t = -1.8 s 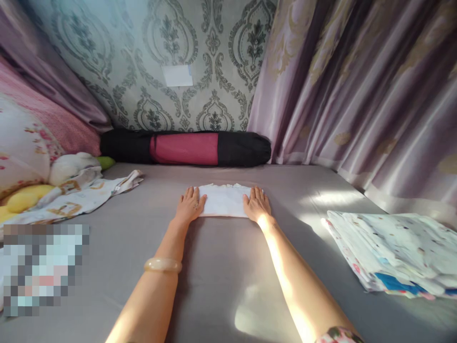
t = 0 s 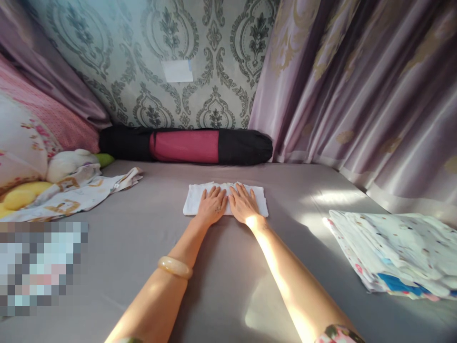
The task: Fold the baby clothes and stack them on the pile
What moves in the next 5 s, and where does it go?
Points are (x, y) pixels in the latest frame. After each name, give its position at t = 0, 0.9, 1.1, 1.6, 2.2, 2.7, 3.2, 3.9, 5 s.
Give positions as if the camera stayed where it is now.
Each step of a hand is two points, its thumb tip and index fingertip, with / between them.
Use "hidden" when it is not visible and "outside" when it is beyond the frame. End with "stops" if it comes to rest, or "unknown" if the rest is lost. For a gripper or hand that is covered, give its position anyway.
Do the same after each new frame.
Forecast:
left hand: (224, 197)/(225, 189) (193, 194)/(190, 189) (191, 194)/(190, 190) (188, 194)/(187, 189) (180, 190)/(182, 188) (178, 190)/(181, 186) (178, 189)/(181, 185) (206, 197)/(212, 190) (218, 197)/(215, 191)
right hand: (231, 196)/(230, 188) (217, 194)/(220, 187) (218, 196)/(221, 188) (206, 194)/(210, 185) (197, 194)/(201, 185) (191, 193)/(196, 184) (185, 195)/(189, 186) (213, 197)/(212, 189) (239, 194)/(236, 185)

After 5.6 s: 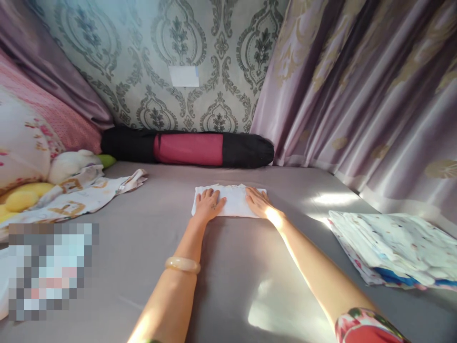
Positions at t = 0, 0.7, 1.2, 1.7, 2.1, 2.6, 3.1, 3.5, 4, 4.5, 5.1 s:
white folded baby garment: (231, 201) (235, 201) (232, 202) (236, 203) (244, 251) (236, 274) (239, 269) stops
left hand: (224, 198)/(221, 194) (210, 192)/(213, 192) (209, 192)/(209, 186) (204, 187)/(205, 181) (193, 226)/(199, 221) (190, 251)/(206, 239) (228, 237)/(229, 222) (228, 238)/(229, 224) (226, 241)/(226, 222) (218, 240)/(219, 223) (195, 237)/(198, 220)

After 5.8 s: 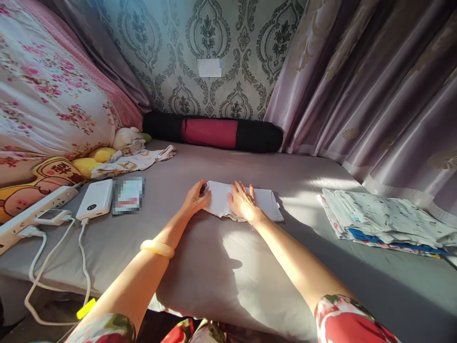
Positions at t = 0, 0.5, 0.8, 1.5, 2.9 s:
left hand: (209, 193)/(209, 184) (207, 192)/(209, 183) (206, 191)/(208, 183) (203, 187)/(209, 181) (217, 199)/(219, 191)
right hand: (229, 194)/(229, 186) (222, 193)/(224, 186) (213, 193)/(217, 184) (205, 194)/(209, 184) (232, 198)/(233, 188)

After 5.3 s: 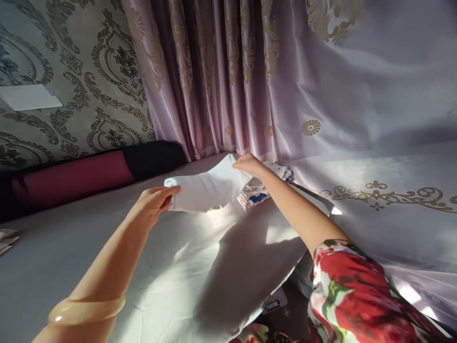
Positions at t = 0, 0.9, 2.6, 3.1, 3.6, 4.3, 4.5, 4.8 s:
white folded baby garment: (207, 189) (258, 173) hidden hidden (269, 170) stops
lion-print long-sleeve baby shirt: (7, 239) (7, 239) (7, 239) outside outside (120, 213) (144, 209) (183, 199)
left hand: (182, 188)/(176, 193) (244, 175)/(238, 179) unknown
right hand: (235, 167)/(237, 170) (279, 155)/(279, 156) unknown

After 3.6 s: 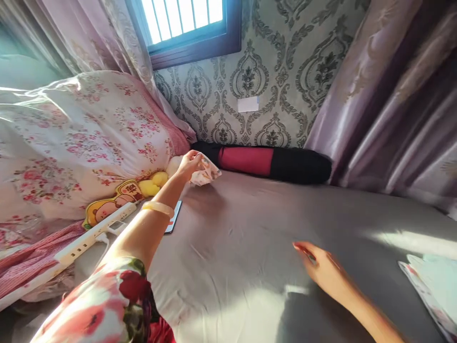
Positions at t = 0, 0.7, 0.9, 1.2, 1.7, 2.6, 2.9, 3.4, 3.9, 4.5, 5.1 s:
lion-print long-sleeve baby shirt: (204, 170) (276, 217) (296, 229) (333, 246) (362, 254) (294, 194) (281, 197) (302, 204) hidden (268, 275) (266, 229)
left hand: (205, 154)/(202, 156) (283, 176)/(273, 179) (277, 218)/(275, 204) (280, 223)/(265, 209) (281, 234)/(280, 233) (235, 145)/(236, 150) unknown
right hand: (298, 248)/(292, 247) (298, 194)/(296, 193) (314, 194)/(309, 191) (325, 178)/(328, 176) (377, 161)/(373, 162) (375, 154)/(357, 156) (345, 161)/(331, 166) (351, 158)/(339, 162) (372, 171)/(356, 171) (301, 221)/(298, 224) (292, 204)/(291, 206)

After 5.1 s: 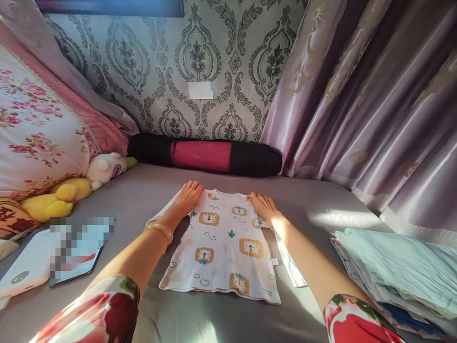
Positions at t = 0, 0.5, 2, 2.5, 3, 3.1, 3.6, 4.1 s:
left hand: (202, 192)/(201, 193) (210, 194)/(204, 191) (263, 216)/(262, 206) (262, 218)/(262, 208) (236, 224)/(239, 216) (209, 221)/(212, 212) (161, 229)/(152, 228) (138, 201)/(144, 199)
right hand: (250, 199)/(250, 201) (244, 197)/(248, 198) (312, 207)/(319, 201) (263, 207)/(262, 201) (240, 205)/(242, 197) (235, 205)/(239, 196) (210, 201)/(208, 194) (196, 199)/(192, 193)

